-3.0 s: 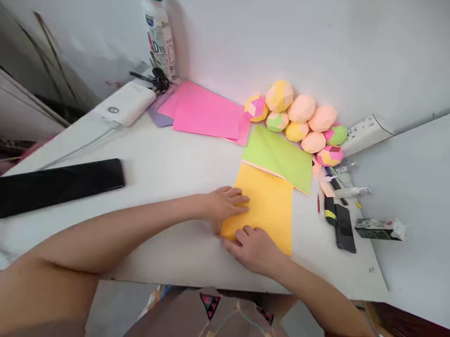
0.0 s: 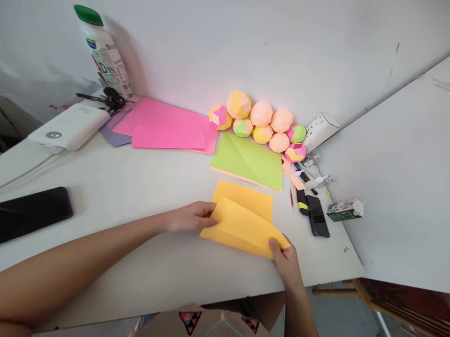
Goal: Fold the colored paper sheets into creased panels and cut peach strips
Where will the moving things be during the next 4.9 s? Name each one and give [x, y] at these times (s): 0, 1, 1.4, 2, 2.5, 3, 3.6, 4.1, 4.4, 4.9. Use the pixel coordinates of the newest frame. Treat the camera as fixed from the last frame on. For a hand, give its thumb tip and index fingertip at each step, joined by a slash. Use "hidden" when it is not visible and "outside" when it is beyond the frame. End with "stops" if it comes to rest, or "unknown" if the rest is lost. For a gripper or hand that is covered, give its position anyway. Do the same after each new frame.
yellow-orange paper sheet: [245, 221] [239, 221] [237, 225] [235, 231] [238, 228] stops
right hand: [271, 239]/[266, 234] [255, 211]/[254, 202] [252, 209]/[242, 200] [244, 207]/[235, 198] [246, 205]/[232, 198] stops

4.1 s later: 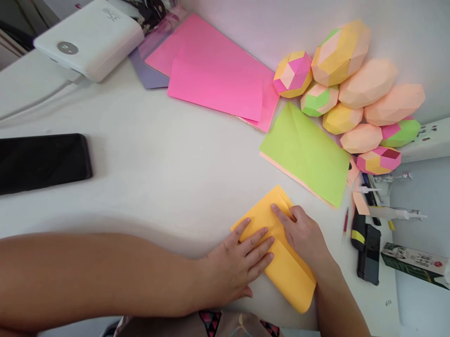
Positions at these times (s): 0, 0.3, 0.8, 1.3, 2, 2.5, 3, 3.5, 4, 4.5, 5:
left hand: [255, 295]/[273, 257] [255, 296]/[273, 257] [256, 294]/[273, 256] [255, 293]/[272, 257] [249, 286]/[257, 244] [249, 271]/[242, 237] [247, 267]/[236, 237] [246, 266]/[235, 239] stops
right hand: [291, 221]/[272, 206] [292, 221]/[272, 205] [291, 220]/[273, 205] [291, 220]/[273, 205] [291, 219]/[273, 205] [293, 220]/[273, 205] [293, 222]/[273, 205] [293, 221]/[273, 205] [290, 220]/[275, 201] [292, 222]/[276, 199] [291, 221]/[273, 194]

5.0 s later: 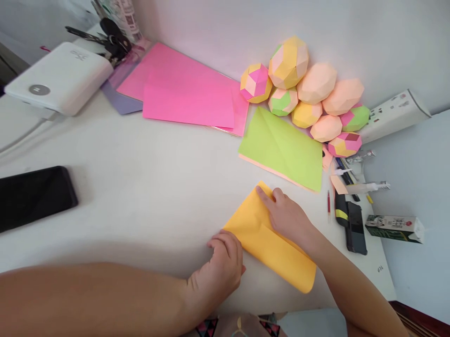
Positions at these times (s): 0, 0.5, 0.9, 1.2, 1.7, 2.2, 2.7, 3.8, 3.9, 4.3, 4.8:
left hand: [242, 258]/[226, 237] [242, 259]/[226, 236] [241, 259]/[231, 233] [241, 259]/[230, 234] [241, 259]/[231, 234] [239, 261]/[240, 239] [227, 238]/[228, 243] [224, 225]/[249, 208] [223, 226]/[249, 208] [222, 224]/[248, 208] [231, 269]/[238, 243]
right hand: [278, 211]/[258, 189] [279, 211]/[259, 190] [270, 206]/[260, 189] [268, 205]/[259, 189] [267, 205]/[259, 189] [267, 205]/[259, 189] [267, 204]/[259, 188] [237, 252]/[225, 233] [238, 247]/[225, 231] [246, 251]/[235, 240] [313, 263]/[330, 249]

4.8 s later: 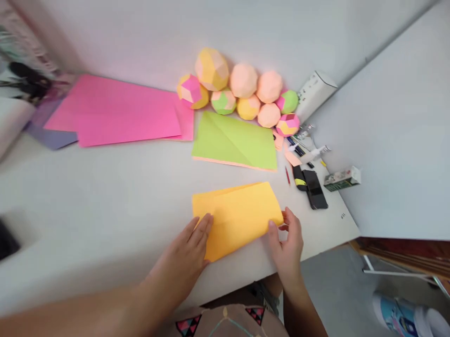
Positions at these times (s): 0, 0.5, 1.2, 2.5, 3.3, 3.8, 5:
yellow-orange paper sheet: [236, 219] [230, 221] [227, 226] [236, 224] [234, 226] stops
left hand: [210, 257]/[212, 232] [225, 249]/[218, 236] [253, 219]/[246, 213] [253, 239]/[261, 205] stops
right hand: [273, 224]/[285, 208] [273, 224]/[268, 212] [271, 226]/[266, 209] [270, 230]/[290, 213] [276, 233]/[287, 213] [274, 230]/[278, 217] [274, 231]/[278, 217]

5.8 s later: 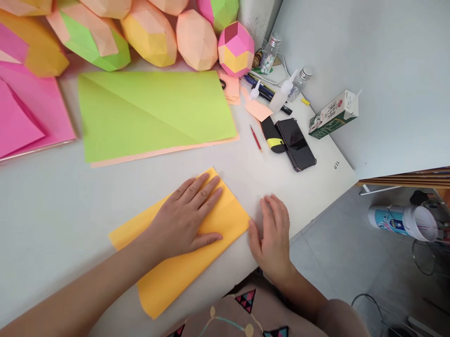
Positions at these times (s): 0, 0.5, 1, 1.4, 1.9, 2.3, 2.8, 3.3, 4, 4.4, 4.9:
yellow-orange paper sheet: [183, 241] [182, 242] [182, 242] [184, 242] [188, 230] [186, 228] [186, 229] [185, 227] [166, 215] [163, 211] [161, 203]
right hand: [253, 222]/[259, 200] [246, 224]/[253, 211] [253, 222]/[254, 209] [263, 219]/[255, 208] [234, 219]/[220, 202] [233, 220]/[217, 203] [233, 220]/[218, 202] [200, 252]/[190, 228] [201, 241]/[188, 219] [162, 256]/[161, 220] [220, 212]/[201, 202]

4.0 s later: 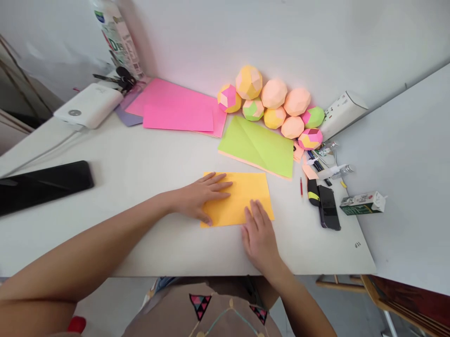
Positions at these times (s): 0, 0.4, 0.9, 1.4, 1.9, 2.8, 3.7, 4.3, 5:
yellow-orange paper sheet: [236, 198] [236, 196] [239, 190] [241, 191] [241, 191] [241, 192] [245, 189] [262, 199] [239, 195]
left hand: [214, 225]/[232, 197] [213, 226]/[231, 197] [212, 213]/[227, 196] [206, 205]/[224, 191] [204, 205]/[226, 184] [204, 204]/[227, 184] [211, 159]/[211, 165] [252, 266]/[265, 211] [219, 152]/[224, 161]
right hand: [246, 227]/[246, 208] [218, 221]/[229, 200] [267, 216]/[260, 202] [224, 210]/[213, 208] [234, 213]/[221, 211] [289, 228]/[279, 222] [263, 193]/[268, 176] [285, 208]/[281, 192] [274, 202]/[265, 193]

